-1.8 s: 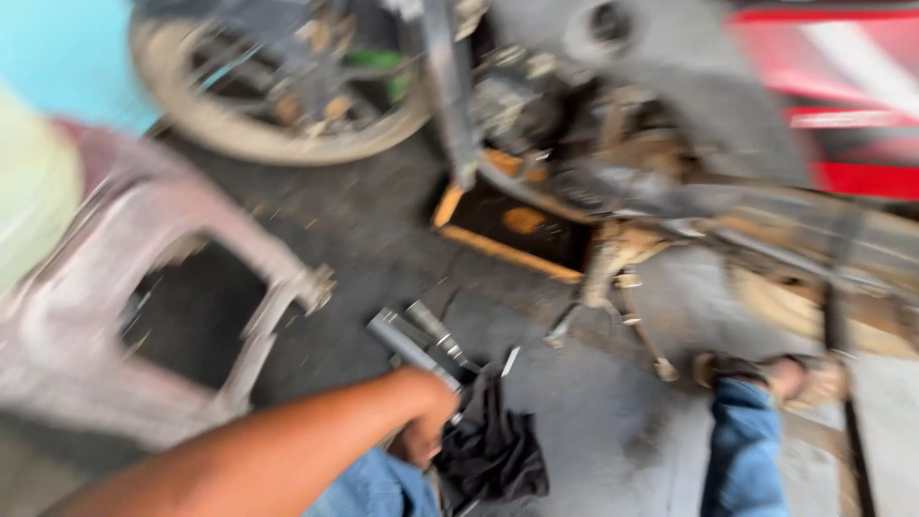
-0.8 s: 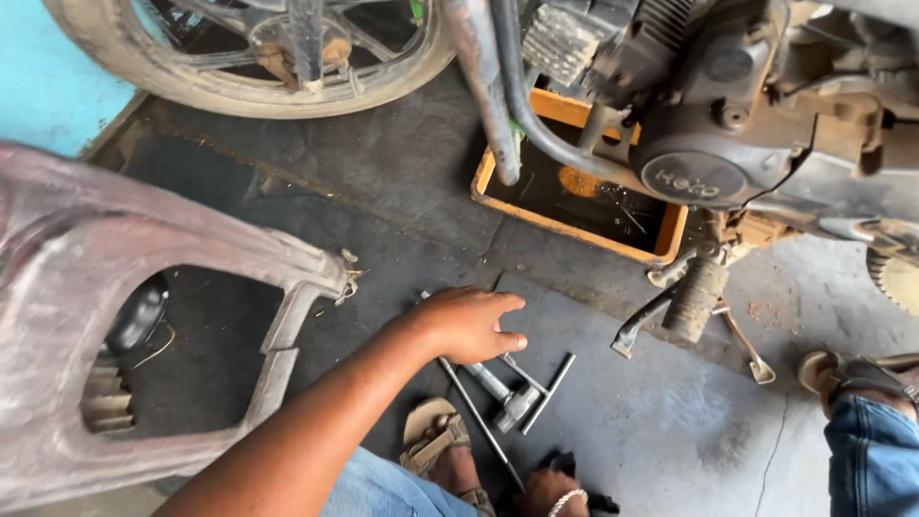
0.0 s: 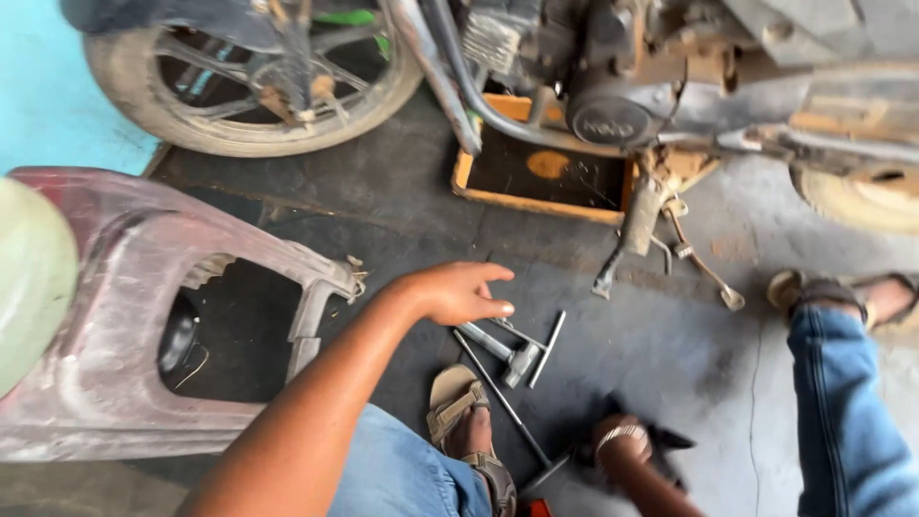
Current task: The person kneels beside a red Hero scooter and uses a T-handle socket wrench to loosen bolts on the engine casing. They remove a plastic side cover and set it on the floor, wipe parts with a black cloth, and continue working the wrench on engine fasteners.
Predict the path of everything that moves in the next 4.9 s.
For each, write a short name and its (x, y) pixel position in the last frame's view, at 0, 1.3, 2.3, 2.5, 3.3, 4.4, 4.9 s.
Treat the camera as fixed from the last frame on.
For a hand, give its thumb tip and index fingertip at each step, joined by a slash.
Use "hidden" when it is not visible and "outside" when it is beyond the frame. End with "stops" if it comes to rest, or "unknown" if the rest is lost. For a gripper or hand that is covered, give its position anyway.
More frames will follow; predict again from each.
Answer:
long T-handle socket wrench with black grip: (505, 406) hidden (705, 256) (703, 251) (701, 254) (713, 256) (730, 262)
black cloth: (635, 439) (622, 466) stops
left hand: (499, 318)/(499, 282) (582, 304)/(541, 281) (876, 440)/(824, 368) (881, 433)/(811, 407) (871, 388)/(792, 416) (744, 288)/(731, 268) (753, 271)/(745, 275)

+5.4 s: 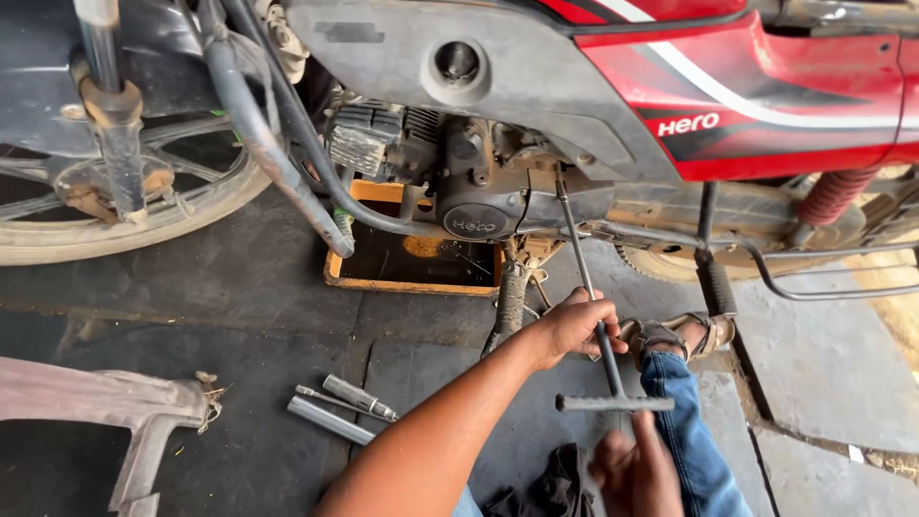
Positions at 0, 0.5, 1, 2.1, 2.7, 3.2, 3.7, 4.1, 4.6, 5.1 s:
long T-handle socket wrench with black grip: (592, 299) (569, 295) (570, 306) (561, 324) (560, 316) (555, 318) (550, 319) (553, 318) (561, 322) (558, 325)
left hand: (616, 314)/(616, 323) (593, 297)/(594, 299) (577, 281)/(579, 281) (574, 283)/(573, 298) (569, 275)/(570, 292) (564, 273)/(561, 289) (558, 267)/(556, 282) (555, 257)/(561, 269) (565, 254)/(563, 267) (551, 244)/(531, 240)
right hand: (593, 494)/(589, 486) outside/(663, 510) outside (570, 374)/(557, 373) (557, 375)/(555, 379) (549, 377)/(549, 370) (547, 370)/(546, 366) (548, 362)/(542, 355) (553, 358)/(551, 356) (544, 364)/(550, 361)

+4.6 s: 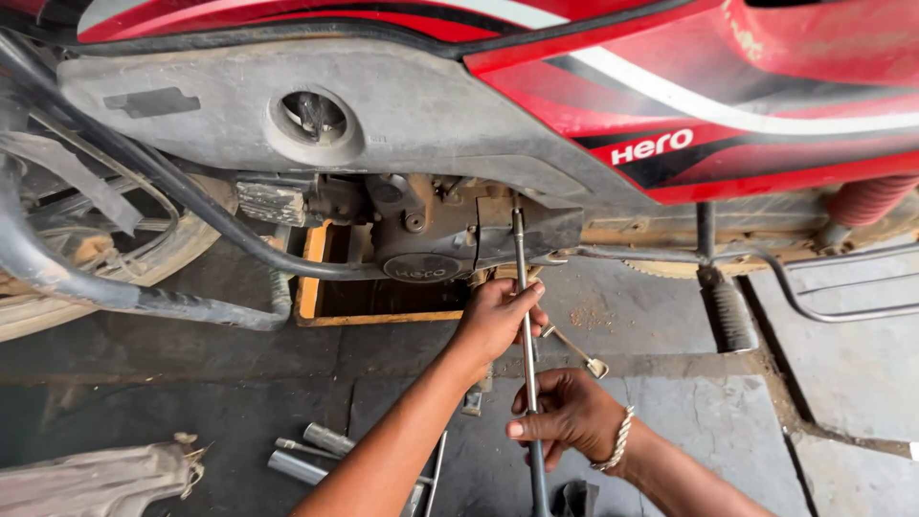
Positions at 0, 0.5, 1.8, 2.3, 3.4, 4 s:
long T-handle socket wrench with black grip: (530, 373) (528, 375) (559, 392) (561, 418) (595, 380) (604, 370)
left hand: (535, 286)/(537, 298) (516, 276)/(495, 268) (519, 260)/(511, 252) (508, 280)/(505, 278) (502, 292)/(489, 280) (520, 369)/(513, 360)
right hand: (516, 425)/(519, 416) (508, 429)/(518, 420) (576, 447)/(582, 453) (595, 436)/(613, 445) (619, 400)/(628, 414) (618, 391)/(629, 400)

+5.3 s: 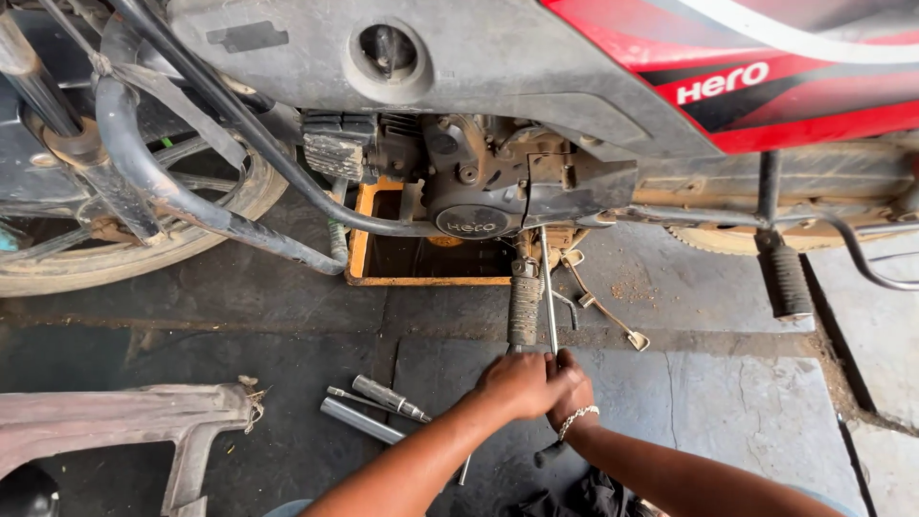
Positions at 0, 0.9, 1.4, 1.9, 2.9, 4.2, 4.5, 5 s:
left hand: (573, 378)/(542, 376) (550, 458)/(542, 458) (557, 454)/(551, 437) (555, 442)/(551, 436) (590, 425)/(533, 394) (544, 428)/(571, 446) (551, 425)/(569, 434) (555, 438)/(559, 443)
right hand: (550, 355)/(550, 357) (541, 343)/(546, 354) (550, 335)/(554, 347) (562, 424)/(565, 429) (541, 372)/(545, 379) (545, 358)/(544, 360) stops

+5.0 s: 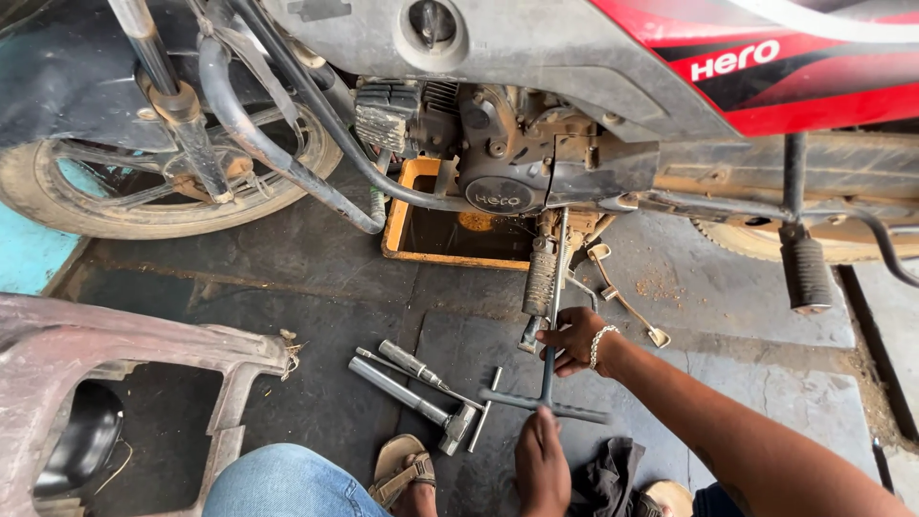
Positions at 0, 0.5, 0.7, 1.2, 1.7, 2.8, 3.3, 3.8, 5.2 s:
long T-handle socket wrench with black grip: (553, 319) (557, 315) (567, 316) (538, 323) (545, 324) (548, 327) (545, 329) (554, 323) (526, 409)
left hand: (549, 407)/(553, 414) (487, 401)/(466, 392) (460, 335)/(445, 328) (543, 264)/(531, 254) (538, 276)/(526, 270) (535, 280)/(523, 274) (536, 284)/(524, 276) (540, 287)/(529, 278) (569, 216)/(540, 225)
right hand: (538, 331)/(547, 338) (537, 336)/(546, 332) (541, 328)/(558, 337) (531, 345)/(544, 341) (531, 347)/(540, 350) (533, 358)/(546, 358) (542, 350)/(551, 351) (550, 341)/(553, 344) (646, 160)/(650, 167)

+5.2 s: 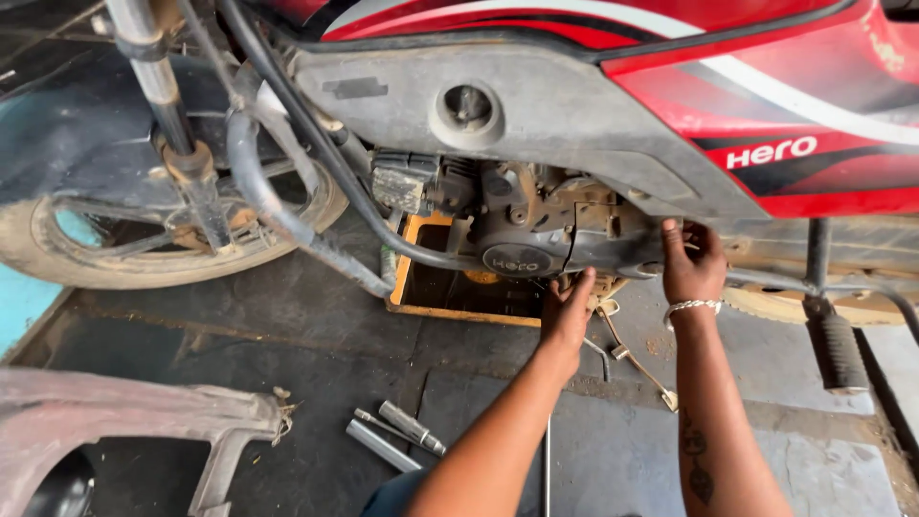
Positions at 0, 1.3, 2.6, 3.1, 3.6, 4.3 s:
black plastic sprocket cover: (617, 240) (605, 240) (638, 341) (672, 352) (665, 353) (700, 372)
left hand: (597, 278)/(563, 282) (562, 246)/(559, 263) (587, 341)/(578, 350) (628, 345)/(603, 355) (619, 347)/(612, 371) (601, 347)/(589, 349)
right hand: (673, 224)/(675, 229) (650, 225)/(662, 228) (683, 314)/(691, 336) (734, 337)/(728, 353) (726, 337)/(724, 354) (759, 371)/(752, 385)

